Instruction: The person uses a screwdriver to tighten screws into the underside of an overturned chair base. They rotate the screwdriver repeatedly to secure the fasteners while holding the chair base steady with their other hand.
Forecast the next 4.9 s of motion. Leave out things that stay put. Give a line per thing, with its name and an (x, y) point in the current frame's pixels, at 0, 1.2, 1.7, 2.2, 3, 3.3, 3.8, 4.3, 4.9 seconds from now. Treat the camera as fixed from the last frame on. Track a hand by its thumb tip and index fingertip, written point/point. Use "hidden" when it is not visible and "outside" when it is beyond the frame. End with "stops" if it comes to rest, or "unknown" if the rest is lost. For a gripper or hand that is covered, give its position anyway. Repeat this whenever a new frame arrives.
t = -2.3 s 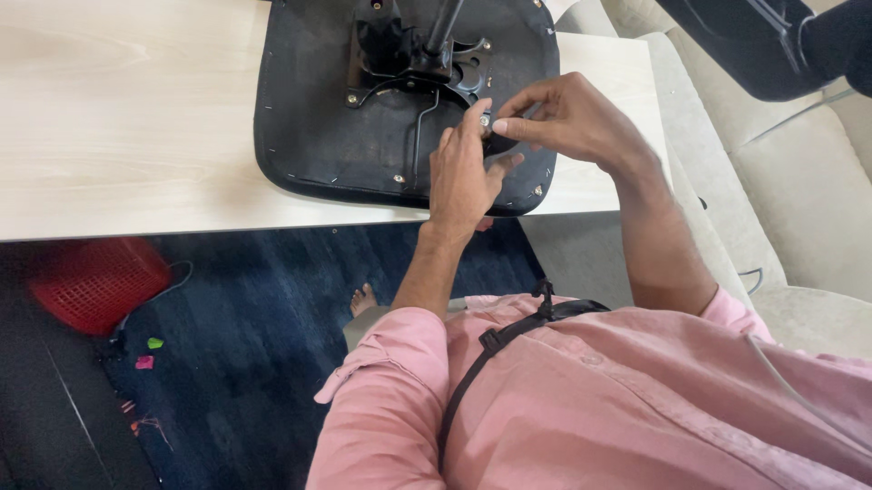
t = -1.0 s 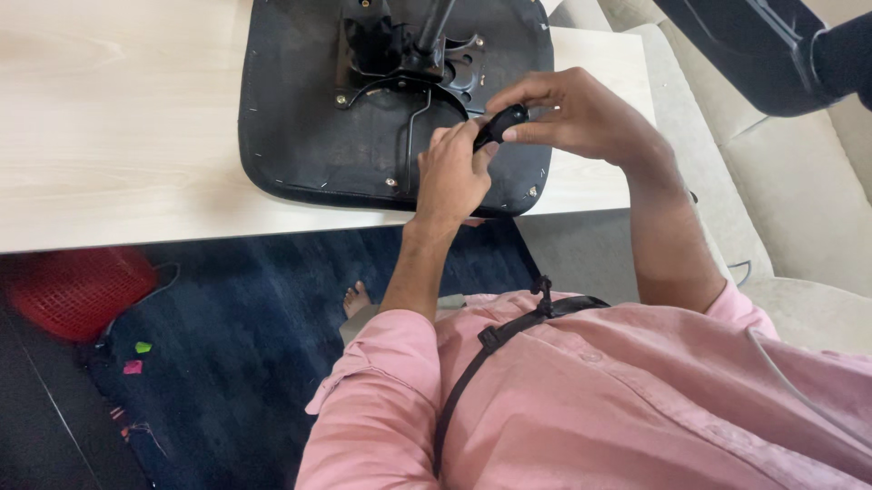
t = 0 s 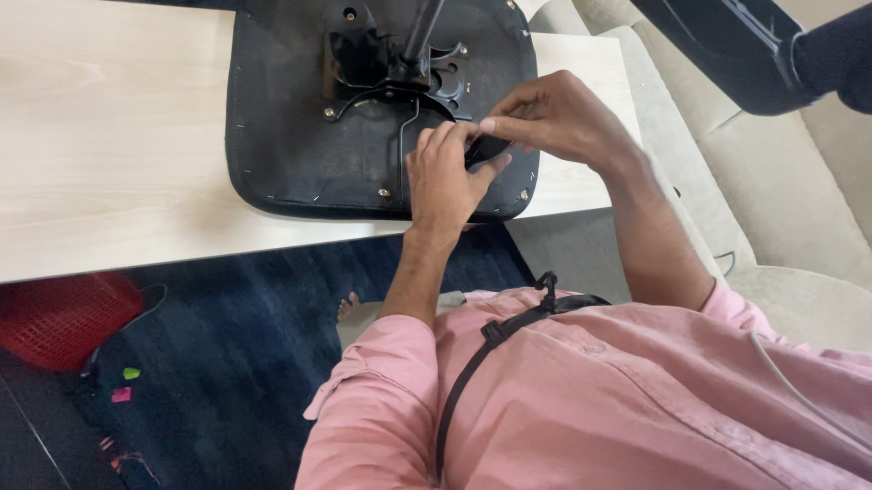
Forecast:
black-handled screwdriver: (486, 146) (483, 140) (483, 132) (474, 137) (471, 136) (470, 139) (472, 131) (471, 137) (466, 140)
left hand: (501, 166)/(477, 140) (503, 162)/(475, 131) (492, 153)/(472, 125) (489, 150)/(467, 114) (485, 152)/(467, 121) (485, 155)/(466, 129) (481, 150)/(466, 118) (487, 154)/(466, 121) (481, 156)/(458, 121)
right hand: (499, 133)/(507, 125) (492, 129)/(494, 118) (487, 142)/(481, 110) (481, 147)/(465, 121) (475, 142)/(459, 122) (467, 145)/(462, 114) (478, 142)/(466, 108) (483, 137)/(481, 120) (468, 139)/(467, 118)

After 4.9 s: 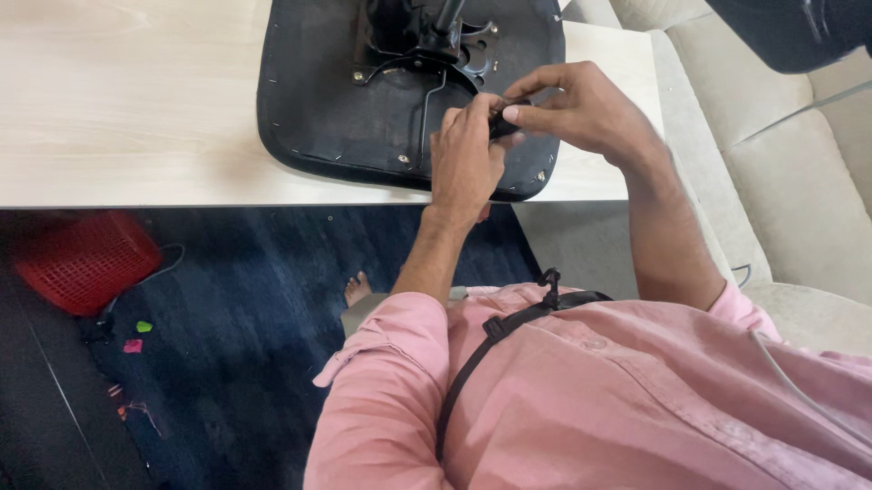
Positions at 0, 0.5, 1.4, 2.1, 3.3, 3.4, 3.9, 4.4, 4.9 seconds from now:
left hand: (517, 140)/(498, 102) (519, 134)/(501, 79) (533, 146)/(509, 76) (508, 138)/(498, 117) (520, 137)/(507, 112) stops
right hand: (511, 117)/(510, 98) (517, 124)/(507, 95) (521, 113)/(531, 101) (509, 125)/(508, 102) (510, 117)/(505, 102) (505, 107)/(507, 98) (496, 119)/(492, 88) (514, 123)/(503, 85) (515, 122)/(505, 99)

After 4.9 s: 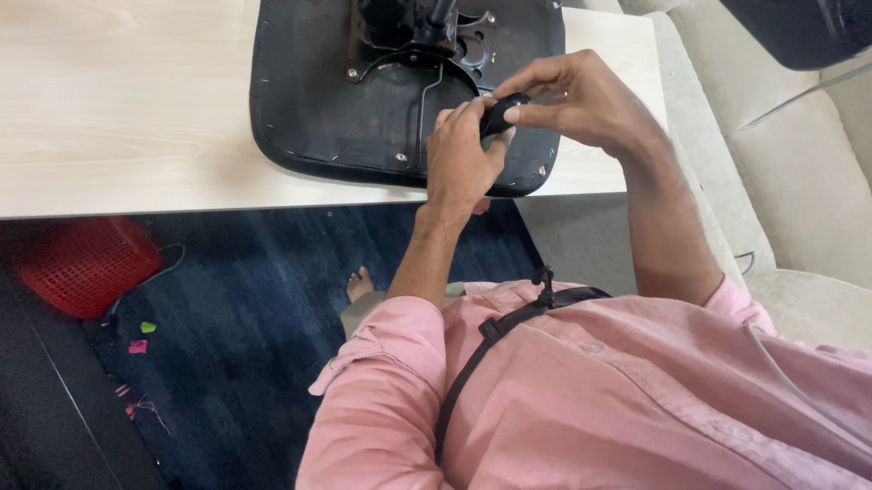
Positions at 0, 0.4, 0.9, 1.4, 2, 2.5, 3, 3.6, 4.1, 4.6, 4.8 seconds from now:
black-handled screwdriver: (500, 116) (500, 120) (484, 112) (466, 105) (471, 93) (459, 116) (454, 121) (479, 87) (439, 118) stops
left hand: (511, 131)/(495, 105) (508, 138)/(496, 115) (475, 127)/(470, 104) (434, 135)/(427, 126) (435, 144)/(413, 118) (422, 158)/(409, 131) (401, 161)/(403, 148) (393, 156)/(396, 146) (406, 160)/(405, 148) (402, 158)/(407, 156) (405, 157)/(408, 155)
right hand: (507, 118)/(497, 95) (510, 127)/(504, 105) (487, 125)/(475, 100) (479, 114)/(468, 85) (483, 96)/(479, 72) (472, 123)/(463, 105) (466, 121)/(460, 95) (494, 83)/(490, 53) (447, 118)/(440, 88) stops

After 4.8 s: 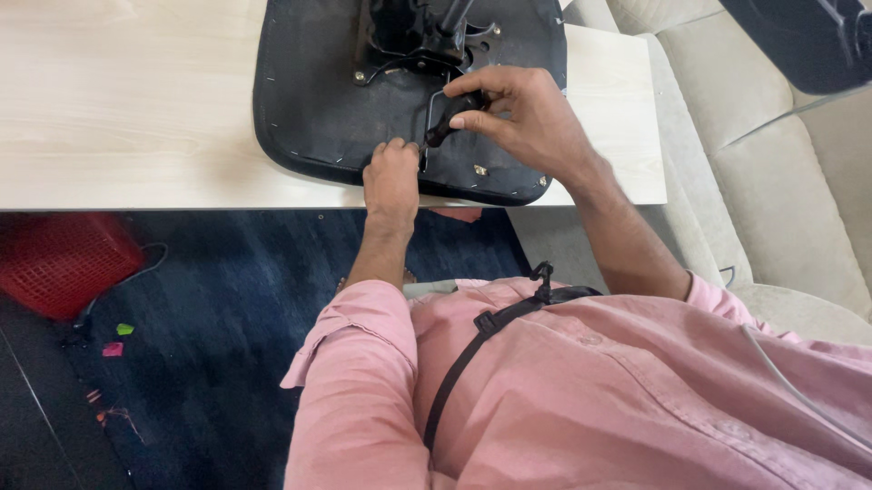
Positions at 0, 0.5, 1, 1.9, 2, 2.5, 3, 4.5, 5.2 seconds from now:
black-handled screwdriver: (450, 120) (449, 115) (447, 115) (435, 121) (437, 118) (435, 120) (434, 116) (440, 102) (437, 118)
left hand: (408, 159)/(411, 157) (408, 162)/(410, 159) (413, 162)/(409, 157) (411, 162)/(405, 157) (410, 162)/(405, 156) (411, 159)/(405, 157) (422, 154)/(417, 114) (453, 122)/(433, 86) (451, 136)/(432, 106)
right hand: (453, 124)/(446, 90) (453, 120)/(446, 86) (451, 118)/(449, 86) (447, 115)/(432, 82) (451, 110)/(433, 77) (437, 109)/(435, 77) (449, 102)/(433, 79) (444, 107)/(449, 83) (449, 114)/(434, 87)

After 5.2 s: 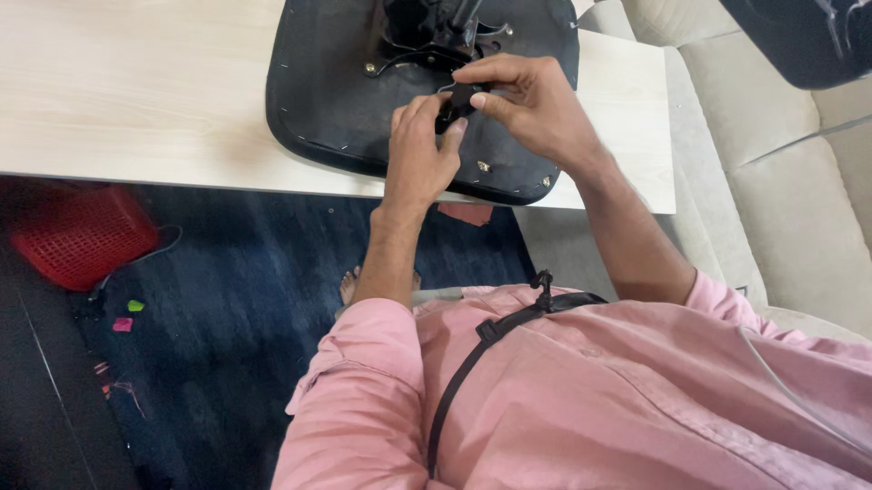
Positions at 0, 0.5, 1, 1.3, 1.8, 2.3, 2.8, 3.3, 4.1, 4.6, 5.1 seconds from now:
black-handled screwdriver: (456, 105) (456, 108) (458, 106) (465, 103) (472, 100) (473, 95) (468, 109) (469, 114) (465, 113) (473, 115) (462, 111)
left hand: (469, 124)/(452, 93) (475, 121)/(455, 103) (471, 121)/(455, 93) (478, 126)/(458, 92) (473, 125)/(459, 99) (468, 117)/(460, 94) (477, 126)/(465, 100) (486, 133)/(460, 112) (484, 119)/(471, 100) (497, 112)/(481, 99) (481, 113)/(471, 96)
right hand: (469, 100)/(455, 73) (459, 94)/(457, 75) (463, 100)/(465, 81) (470, 105)/(469, 84) (464, 107)/(459, 83) (472, 105)/(454, 74) (477, 103)/(457, 89) (470, 102)/(465, 90) (464, 121)/(454, 94) (473, 87)/(477, 73) (463, 92)/(467, 74)

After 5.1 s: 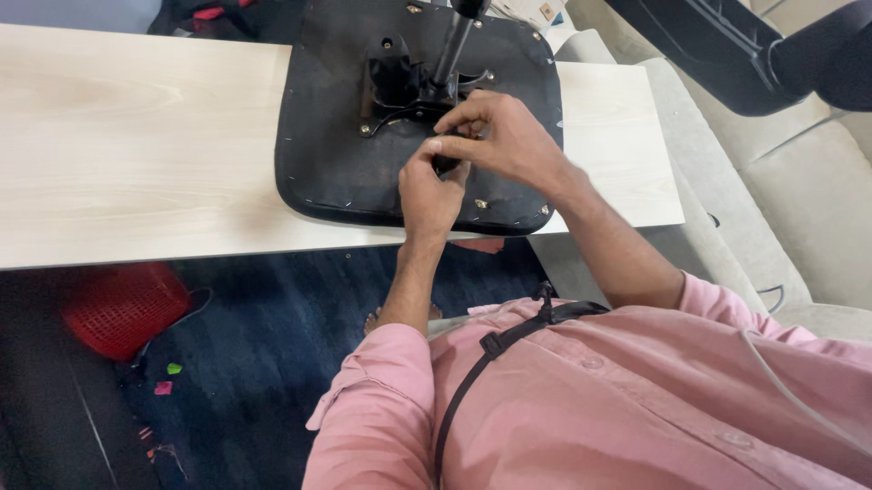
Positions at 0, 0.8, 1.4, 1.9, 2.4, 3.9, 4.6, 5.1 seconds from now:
black-handled screwdriver: (446, 159) (455, 144) (451, 151) (452, 155) (453, 150) (448, 150) (440, 150) (450, 146)
left hand: (464, 158)/(454, 144) (467, 156)/(449, 129) (466, 156)/(450, 133) (468, 159)/(452, 139) (470, 155)/(450, 135) (462, 160)/(439, 137) (455, 159)/(434, 141) (466, 163)/(445, 139)
right hand: (442, 144)/(445, 127) (449, 152)/(444, 125) (459, 148)/(438, 132) (458, 157)/(439, 140) (460, 151)/(447, 131) (457, 149)/(438, 134) (445, 145)/(426, 131) (436, 139)/(466, 133)

